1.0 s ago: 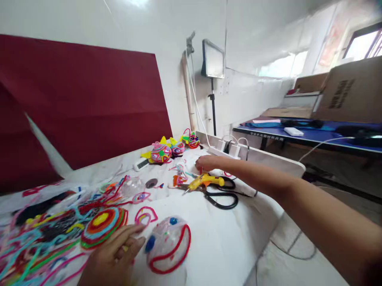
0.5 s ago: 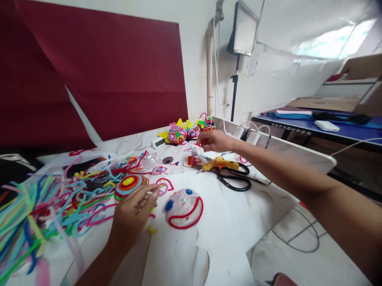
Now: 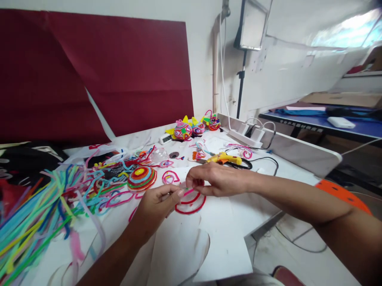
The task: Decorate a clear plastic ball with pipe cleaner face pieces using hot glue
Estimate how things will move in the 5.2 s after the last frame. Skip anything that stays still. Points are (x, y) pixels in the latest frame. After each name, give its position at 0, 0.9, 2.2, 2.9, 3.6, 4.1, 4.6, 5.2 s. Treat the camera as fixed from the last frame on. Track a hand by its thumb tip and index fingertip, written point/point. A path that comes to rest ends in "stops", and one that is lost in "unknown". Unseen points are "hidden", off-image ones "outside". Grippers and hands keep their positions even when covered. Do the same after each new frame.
left hand: (184, 191)/(182, 200) (192, 189)/(186, 188) (186, 201)/(186, 194) (180, 202)/(183, 202) (181, 203)/(183, 202) (182, 202)/(183, 202) (185, 195)/(187, 195) (187, 192)/(188, 199)
right hand: (200, 188)/(191, 191) (193, 183)/(197, 177) (198, 193)/(193, 192) (196, 193)/(193, 192) (201, 196)/(200, 200) (198, 197)/(197, 200) (197, 195)/(198, 198) (196, 194)/(198, 198)

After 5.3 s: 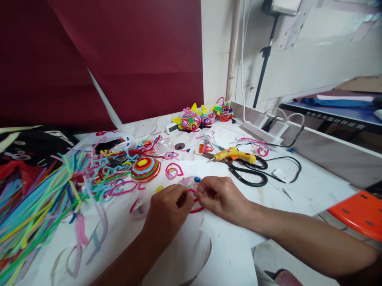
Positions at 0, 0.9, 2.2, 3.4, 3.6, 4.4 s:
left hand: (188, 192)/(190, 199) (186, 189)/(187, 189) (187, 199)/(192, 188) (183, 196)/(185, 185) (173, 187)/(174, 181) (167, 179)/(171, 175)
right hand: (199, 195)/(201, 199) (201, 190)/(201, 194) (205, 187)/(205, 191) (207, 196)/(203, 198) (207, 189)/(205, 192) (222, 162)/(223, 165)

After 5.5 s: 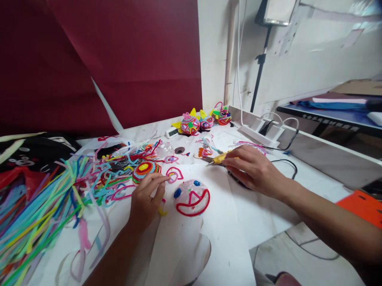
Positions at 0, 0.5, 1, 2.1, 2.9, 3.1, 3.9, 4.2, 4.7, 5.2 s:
left hand: (163, 183)/(170, 180) (174, 193)/(184, 183) (181, 201)/(195, 190) (180, 195)/(192, 183) (185, 201)/(196, 189) (185, 201)/(197, 189) (186, 202)/(196, 190) (180, 198)/(187, 187) (185, 200)/(193, 193) (186, 201)/(194, 194)
right hand: (231, 168)/(222, 165) (244, 164)/(238, 161) (240, 175)/(234, 172) (227, 201)/(214, 197) (216, 204)/(202, 196) stops

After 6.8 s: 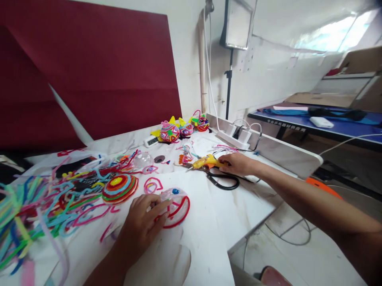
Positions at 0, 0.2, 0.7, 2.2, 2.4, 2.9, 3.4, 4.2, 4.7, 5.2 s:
yellow hot glue gun: (208, 162) (208, 162) (207, 155) (207, 159) (205, 165) (202, 174) (197, 182) stops

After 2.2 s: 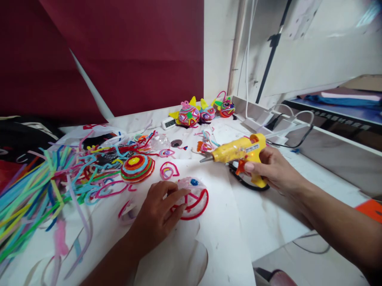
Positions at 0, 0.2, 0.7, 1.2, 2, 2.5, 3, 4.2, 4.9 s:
yellow hot glue gun: (240, 150) (237, 158) (231, 168) (223, 177) (220, 178) (220, 178) (220, 177) (223, 177) (226, 178)
right hand: (244, 167)/(242, 163) (239, 177)/(239, 171) (233, 186)/(228, 179) (228, 193)/(224, 188) (224, 193)/(223, 187) (224, 193)/(222, 187) (224, 194)/(222, 184) (227, 191)/(225, 185) (230, 192)/(229, 188)

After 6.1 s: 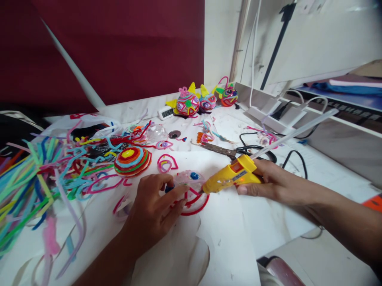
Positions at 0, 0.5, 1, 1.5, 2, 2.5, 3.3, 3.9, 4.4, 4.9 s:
yellow hot glue gun: (232, 174) (231, 174) (230, 173) (233, 168) (251, 135) (242, 143) (241, 152) stops
right hand: (238, 191)/(232, 183) (236, 188)/(234, 183) (235, 188)/(231, 181) (237, 184)/(233, 176) (254, 150)/(253, 140) (238, 147)/(243, 145) (219, 201)/(198, 194) (214, 204)/(196, 197) (211, 204)/(198, 197) (212, 206)/(200, 198)

